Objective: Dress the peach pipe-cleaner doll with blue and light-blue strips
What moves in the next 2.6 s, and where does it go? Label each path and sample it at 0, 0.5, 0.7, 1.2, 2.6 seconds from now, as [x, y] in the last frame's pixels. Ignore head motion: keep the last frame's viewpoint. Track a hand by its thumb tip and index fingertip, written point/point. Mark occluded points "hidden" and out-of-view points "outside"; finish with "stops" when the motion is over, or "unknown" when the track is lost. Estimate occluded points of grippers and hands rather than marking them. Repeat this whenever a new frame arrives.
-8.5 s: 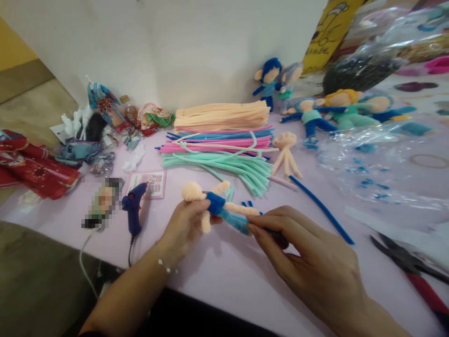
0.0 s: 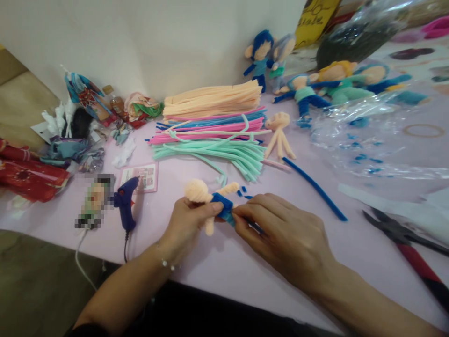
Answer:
peach pipe-cleaner doll with blue top and one light-blue leg: [222, 206] [218, 203] [218, 204] [219, 209] [224, 218]
light-blue pipe cleaner: [255, 227] [263, 229] [265, 231] [275, 232] [296, 268]
left hand: [228, 200]/[221, 205] [223, 209]/[214, 193] [225, 212]/[211, 192] [227, 215]/[215, 203] [229, 231]/[218, 208]
right hand: [239, 206]/[238, 216] [243, 212]/[230, 213] [249, 215]/[236, 219] [246, 212]/[237, 221] [230, 221]/[233, 216]

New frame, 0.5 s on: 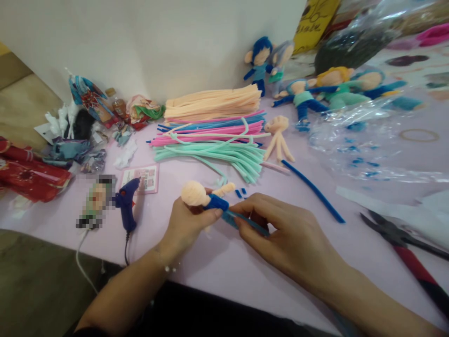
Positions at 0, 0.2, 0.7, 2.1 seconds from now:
peach pipe-cleaner doll with blue top and one light-blue leg: [217, 204] [217, 206] [218, 210] [223, 219]
light-blue pipe cleaner: [262, 230] [264, 232] [273, 233] [293, 267]
left hand: [223, 210]/[214, 194] [224, 213]/[211, 193] [227, 216]/[215, 204] [229, 232]/[218, 209]
right hand: [242, 213]/[230, 214] [248, 216]/[236, 220] [245, 213]/[236, 222] [229, 222]/[232, 217]

